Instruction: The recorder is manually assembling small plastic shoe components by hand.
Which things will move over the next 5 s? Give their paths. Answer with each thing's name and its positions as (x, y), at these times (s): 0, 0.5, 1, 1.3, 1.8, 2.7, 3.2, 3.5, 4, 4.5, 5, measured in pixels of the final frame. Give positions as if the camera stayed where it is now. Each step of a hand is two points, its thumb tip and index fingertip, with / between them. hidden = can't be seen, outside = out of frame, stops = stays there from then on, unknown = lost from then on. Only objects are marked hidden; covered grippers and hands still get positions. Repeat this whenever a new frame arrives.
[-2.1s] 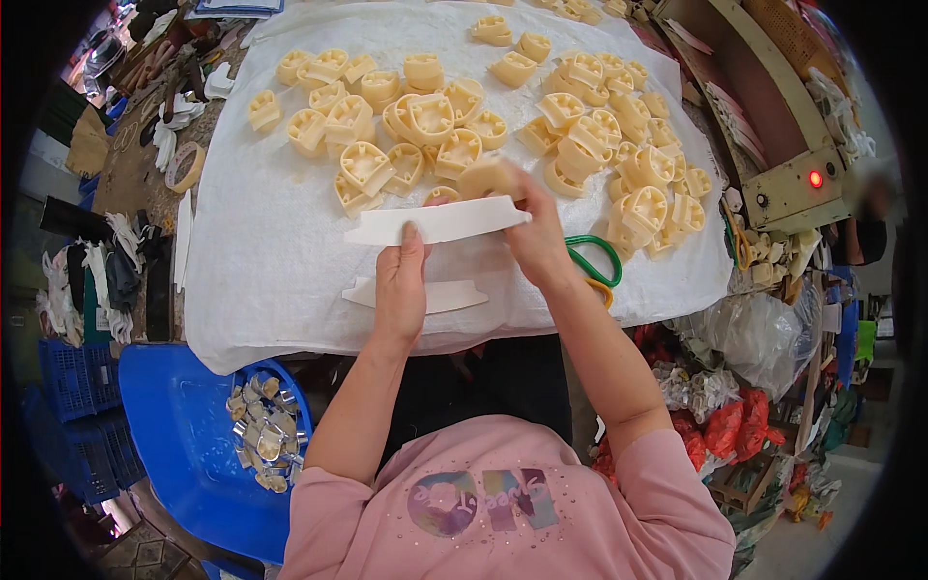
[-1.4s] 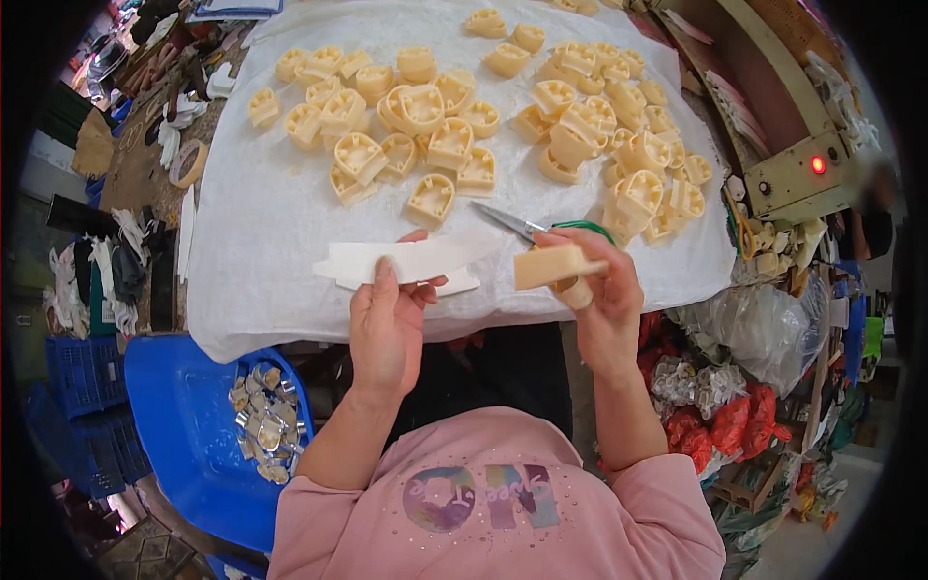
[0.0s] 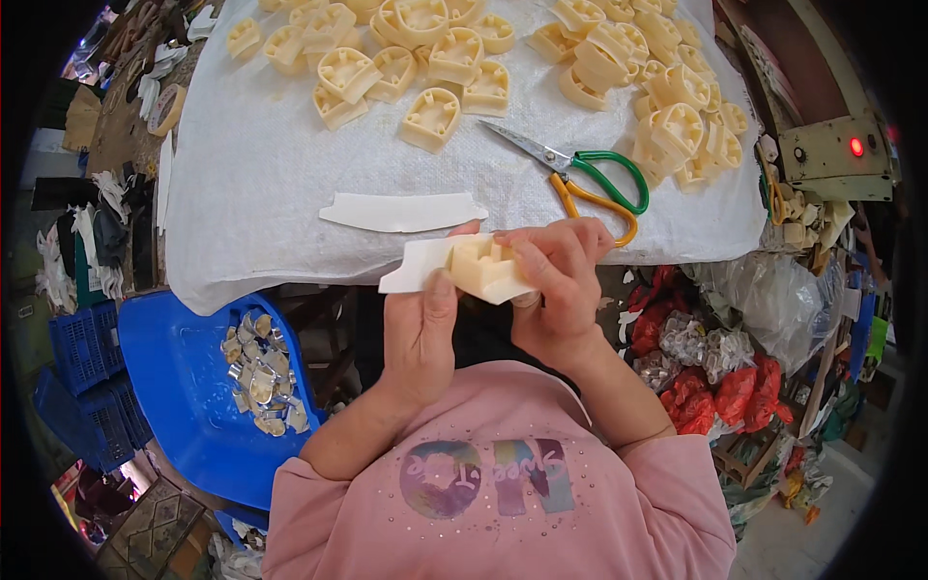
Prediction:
cream plastic shoe heel: (487, 270) (486, 271) (491, 264) (491, 264) (490, 294) (493, 303) (498, 302) (501, 306) (504, 320) (494, 283) (492, 287)
silver strip with white backing: (428, 262) (454, 267) (466, 268) (473, 273) (482, 281) (488, 284) (489, 285) (489, 288) (487, 277) (485, 266) (526, 257)
left hand: (439, 273)/(466, 232) (436, 268)/(449, 254) (469, 287)/(469, 255) (441, 268)/(453, 228) (492, 285)/(515, 267) (470, 295)/(473, 287) (483, 303)/(486, 291) (489, 304)/(487, 293) (503, 295)/(473, 313) (488, 306)/(495, 303) (490, 299)/(486, 300)
right hand: (508, 273)/(510, 255) (515, 301)/(494, 284) (513, 295)/(499, 277) (519, 286)/(503, 268) (526, 310)/(500, 300) (527, 319)/(508, 294) (529, 313)/(515, 300) (527, 313)/(509, 295) (535, 323)/(512, 314) (526, 315)/(500, 298) (560, 283)/(550, 255)

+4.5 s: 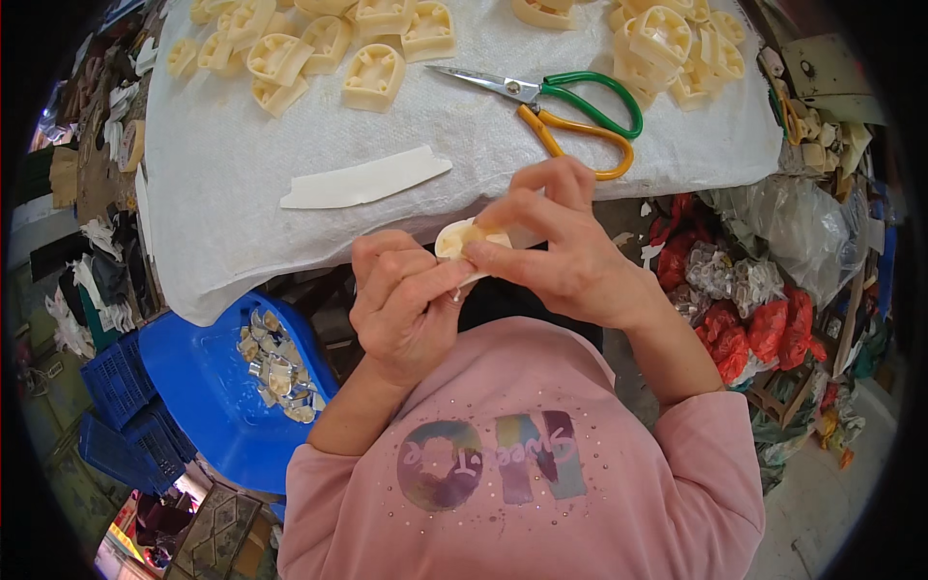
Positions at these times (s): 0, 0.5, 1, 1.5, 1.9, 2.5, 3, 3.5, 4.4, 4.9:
cream plastic shoe heel: (465, 244) (454, 250) (482, 250) (472, 242) (489, 257) (494, 246) (502, 246) (491, 244) (492, 242) (508, 227)
silver strip with white backing: (452, 226) (495, 208) (481, 226) (484, 223) (491, 230) (513, 214) (515, 211) (516, 226) (519, 228) (504, 179)
left hand: (467, 269)/(466, 267) (461, 264)/(442, 270) (481, 286)/(481, 274) (470, 258)/(458, 261) (489, 282)/(485, 289) (489, 243)/(475, 232) (494, 243)/(483, 234) (480, 234)/(470, 222) (487, 241)/(473, 230) (430, 256)/(440, 154)
right hand: (511, 272)/(473, 260) (543, 231)/(530, 200) (540, 250)/(513, 230) (548, 214)/(511, 191) (498, 271)/(472, 220) (511, 231)/(513, 213) (512, 223)/(514, 213) (541, 202)/(538, 186) (560, 190)/(538, 158) (528, 261)/(529, 154)

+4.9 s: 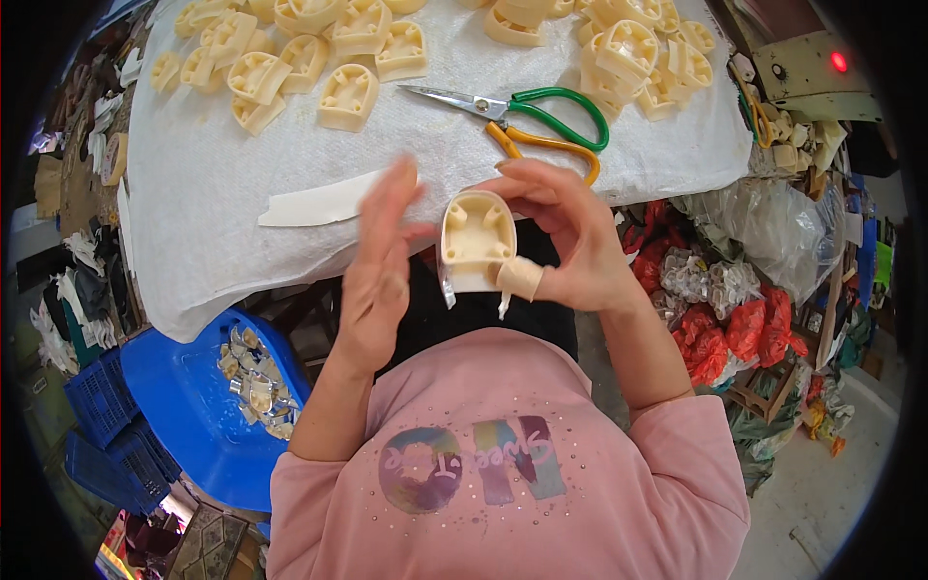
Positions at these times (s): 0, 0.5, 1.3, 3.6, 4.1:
cream plastic shoe heel: (477, 239) (454, 257) (469, 270) (399, 215) (415, 225)
silver strip with white backing: (473, 193) (450, 215) (462, 234) (366, 181) (389, 181)
left hand: (401, 269)/(411, 170) (438, 244)/(453, 189) (439, 241)/(443, 179) (324, 214)/(375, 157) (352, 217)/(381, 157)
right hand: (497, 272)/(497, 168) (474, 296)/(472, 180) (472, 247)/(441, 213) (489, 230)/(472, 199) (464, 255)/(462, 204)

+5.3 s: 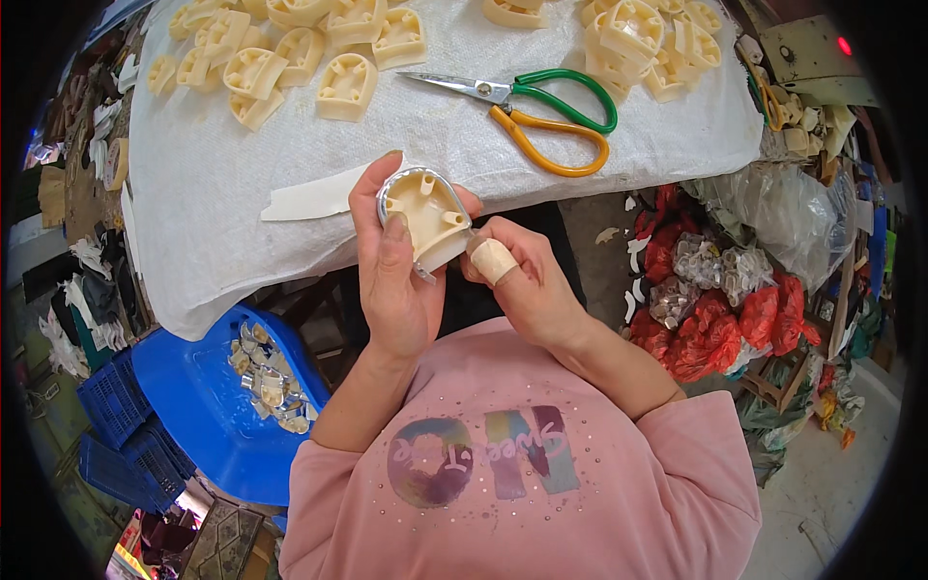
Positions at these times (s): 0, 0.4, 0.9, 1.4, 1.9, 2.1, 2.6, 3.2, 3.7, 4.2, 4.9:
cream plastic shoe heel: (425, 217) (413, 212) (415, 212) (403, 211) (397, 210) (370, 209) (353, 219) (401, 232) (428, 243) (400, 242) (366, 231)
silver strip with white backing: (399, 174) (386, 171) (391, 169) (375, 172) (366, 171) (325, 190) (374, 248) (415, 262) (440, 279) (356, 249) (328, 223)
scissors with green and yellow handles: (499, 96) (499, 96) (499, 96) (499, 96) (499, 96) (501, 93) (539, 230) (533, 257) (540, 274) (563, 265) (545, 86)
left hand: (388, 216)/(400, 153) (375, 212)/(386, 158) (377, 214)/(393, 155) (350, 217)/(381, 157) (347, 224)/(363, 153) (337, 228)/(343, 159) (321, 251)/(344, 179) (367, 252)/(388, 199) (397, 266)/(417, 206) (386, 266)/(377, 197) (301, 231)/(345, 170)
right hand: (471, 251)/(468, 271) (490, 231)/(460, 260) (482, 241)/(466, 269) (480, 236)/(453, 260) (531, 207)/(518, 178) (578, 138)/(549, 97) (528, 280)/(554, 192) (509, 299)/(544, 220) (514, 306)/(545, 240) (522, 295)/(555, 241) (547, 147)/(571, 78)

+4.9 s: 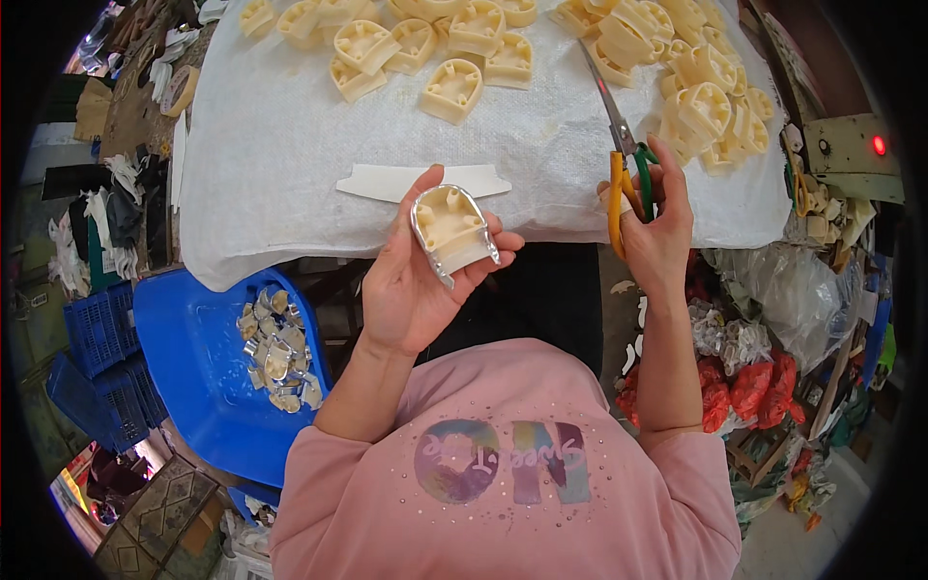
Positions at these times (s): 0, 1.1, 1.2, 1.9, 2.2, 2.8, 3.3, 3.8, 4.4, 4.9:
cream plastic shoe heel: (451, 228) (469, 249) (469, 248) (476, 246) (463, 235) (475, 241) (484, 242) (489, 248) (483, 239) (467, 229)
silver strip with white backing: (416, 210) (425, 246) (424, 245) (433, 245) (420, 246) (434, 228) (445, 226) (452, 230) (446, 225) (425, 226)
scissors with green and yellow handles: (625, 142) (570, 308) (570, 308) (565, 310) (563, 319) (609, 304) (619, 309) (622, 311) (604, 310) (636, 139)
left hand: (390, 210)/(443, 167) (504, 300)/(444, 207) (504, 301)/(444, 208) (511, 298)/(448, 207) (491, 289)/(439, 195) (494, 298)/(463, 191) (502, 294)/(476, 194) (509, 299)/(484, 202) (495, 283)/(477, 198) (452, 265)/(466, 186)
right hand: (613, 195)/(646, 140) (569, 370)/(549, 315) (568, 370)/(547, 315) (557, 368)/(537, 328) (557, 377)/(544, 330) (615, 333)/(610, 283) (626, 340)/(621, 294) (628, 338)/(621, 297) (607, 345)/(610, 301) (633, 197)/(650, 143)

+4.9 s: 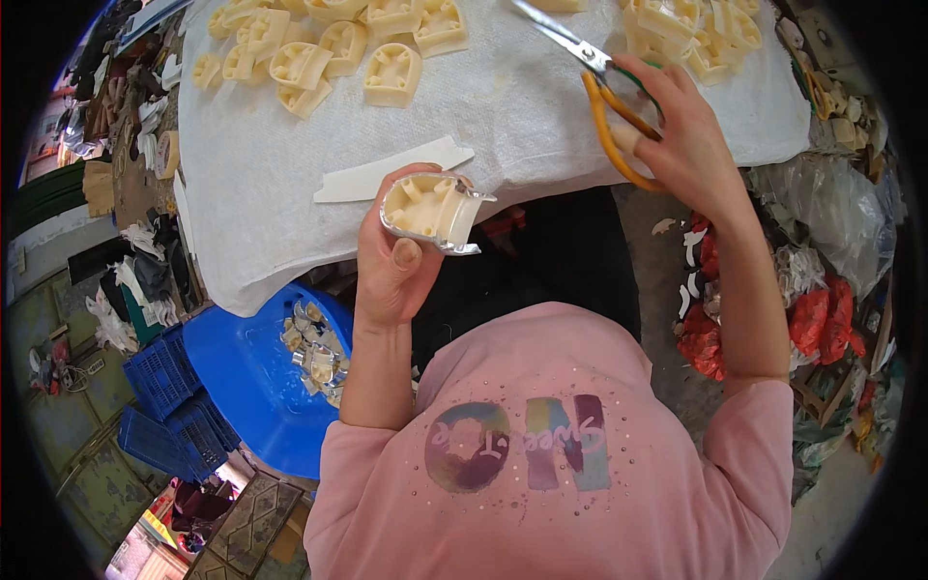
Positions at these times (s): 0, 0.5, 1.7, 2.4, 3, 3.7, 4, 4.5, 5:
cream plastic shoe heel: (429, 209) (444, 207) (531, 257) (529, 240) (504, 212) (510, 211) (480, 175) (523, 155) (516, 186)
silver strip with white backing: (386, 217) (423, 220) (496, 233) (510, 203) (500, 171) (495, 186) (459, 168) (525, 116) (481, 205)
left hand: (407, 252)/(429, 164) (494, 235)/(430, 168) (525, 256)/(548, 226) (518, 228)/(550, 222) (462, 199)/(495, 169) (508, 208)/(502, 178) (498, 193)/(476, 161) (512, 223)/(504, 164) (525, 233)/(514, 152)
right hand: (620, 128)/(622, 63) (620, 134)/(601, 85) (520, 177)/(503, 193) (555, 201)/(501, 193) (537, 192)/(497, 151) (528, 177)/(491, 156) (529, 200)/(533, 119) (560, 164)/(537, 137) (599, 128)/(586, 101)

